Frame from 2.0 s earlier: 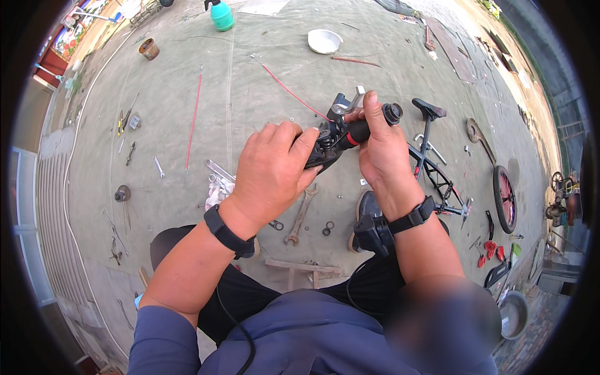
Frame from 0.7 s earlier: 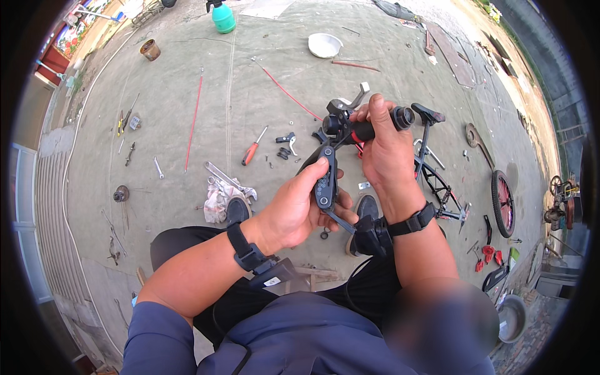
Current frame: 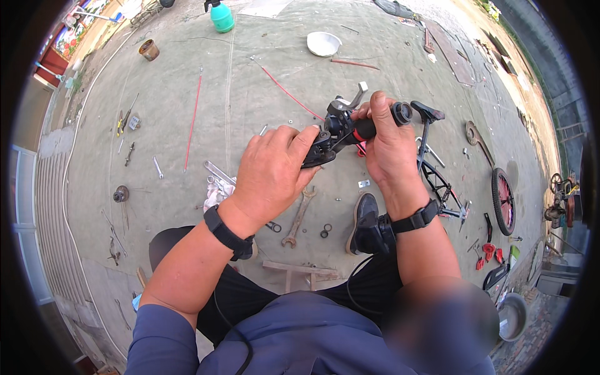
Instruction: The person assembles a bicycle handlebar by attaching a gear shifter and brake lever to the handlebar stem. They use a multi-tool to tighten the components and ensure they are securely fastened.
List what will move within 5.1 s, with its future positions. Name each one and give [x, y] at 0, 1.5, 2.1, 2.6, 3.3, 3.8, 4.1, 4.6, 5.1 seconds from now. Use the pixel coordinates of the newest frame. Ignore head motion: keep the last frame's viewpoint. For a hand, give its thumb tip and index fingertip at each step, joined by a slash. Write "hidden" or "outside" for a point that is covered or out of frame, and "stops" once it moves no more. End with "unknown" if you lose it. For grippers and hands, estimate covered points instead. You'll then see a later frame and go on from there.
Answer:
black folding hex multi-tool: [315, 154] [313, 154] [318, 177] [316, 177] [307, 157] [311, 150] [309, 142] [306, 151] [304, 150]
black grip with red ring: [377, 125] [364, 127] [365, 126] [370, 122] stops
left hand: [308, 170]/[316, 127] [311, 172]/[312, 135] [308, 150]/[336, 182] [308, 151]/[333, 185] [312, 173]/[298, 143] [306, 167]/[301, 133] [300, 159]/[305, 126] [317, 168]/[296, 162] [312, 163]/[297, 138]
right hand: [377, 94]/[368, 109] [355, 98]/[352, 114] [356, 99]/[351, 112] [363, 96]/[356, 108] [363, 97]/[357, 109] [364, 95]/[357, 108] [361, 97]/[355, 109] stops

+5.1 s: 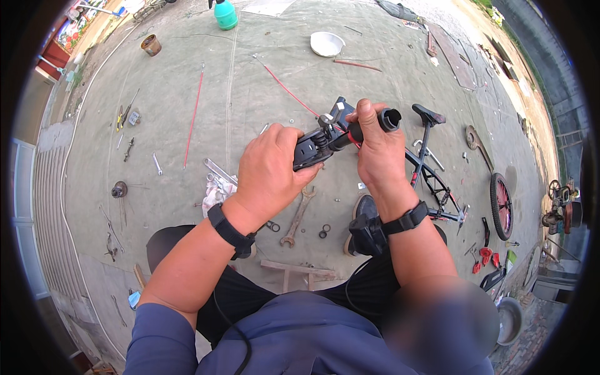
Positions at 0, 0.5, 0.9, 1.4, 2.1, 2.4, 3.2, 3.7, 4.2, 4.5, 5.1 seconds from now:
black folding hex multi-tool: [307, 151] [311, 142] [307, 153] [316, 186] [315, 125] [318, 125] [293, 116] [279, 99] [272, 101] [272, 98] [261, 105]
black handlebar with brake lever: [337, 142] [332, 146] [337, 143] [334, 141] [336, 151] [341, 154] [326, 158] [312, 145] [309, 146] [308, 143] [304, 138]
black grip with red ring: [373, 126] [370, 128] [372, 128] [372, 127] [368, 142] [386, 144] [531, 198] [421, 312] [453, 284] stops
left hand: [314, 164]/[300, 138] [296, 159]/[303, 129] [317, 169]/[297, 157] [326, 159]/[324, 189] [332, 138]/[314, 116] [334, 138]/[315, 119] [310, 127]/[301, 116] [296, 114]/[292, 103] [291, 114]/[286, 105] [287, 112]/[284, 106] [279, 113]/[275, 108]
right hand: [363, 102]/[356, 113] [357, 105]/[352, 116] [357, 106]/[352, 117] [359, 106]/[352, 117] [352, 122]/[349, 134] [371, 124]/[365, 134] [537, 203]/[537, 192] [424, 309]/[418, 308] [443, 304]/[440, 304] [460, 258]/[459, 249] [315, 153]/[326, 117]

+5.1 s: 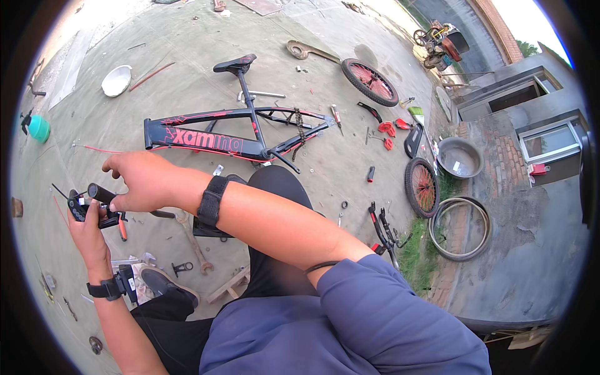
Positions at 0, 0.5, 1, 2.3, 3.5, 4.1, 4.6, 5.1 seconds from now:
black folding hex multi-tool: [77, 206] [71, 215] [92, 212] [104, 233] [117, 244] [92, 224] stops
black handlebar with brake lever: [114, 202] [121, 211] [140, 179] [133, 176] [122, 180] [144, 162] [150, 156] [136, 157]
left hand: [90, 199]/[87, 197] [83, 206]/[83, 203] [93, 207]/[95, 200] [110, 243]/[101, 189] [131, 260]/[117, 211] [92, 229]/[95, 203] [85, 220]/[90, 200] [86, 219]/[92, 199]
right hand: [120, 213]/[110, 173] [119, 231]/[109, 206] [122, 179]/[123, 162] [126, 121]/[123, 153] [119, 210]/[118, 159] [154, 102]/[138, 121] [161, 95]/[139, 120] [137, 122]/[136, 129]

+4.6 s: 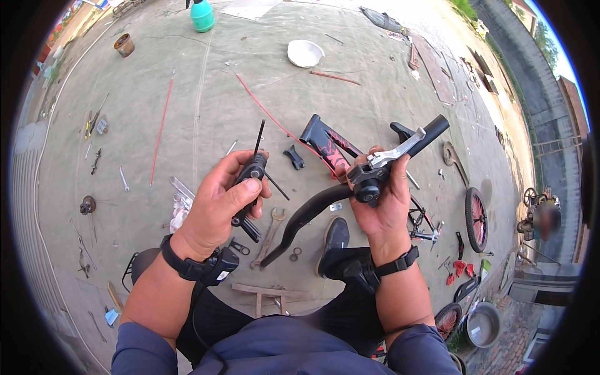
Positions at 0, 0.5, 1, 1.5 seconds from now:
right hand: [408, 155]/[372, 149] [393, 168]/[364, 153] [413, 153]/[369, 150] [414, 151]/[380, 152]

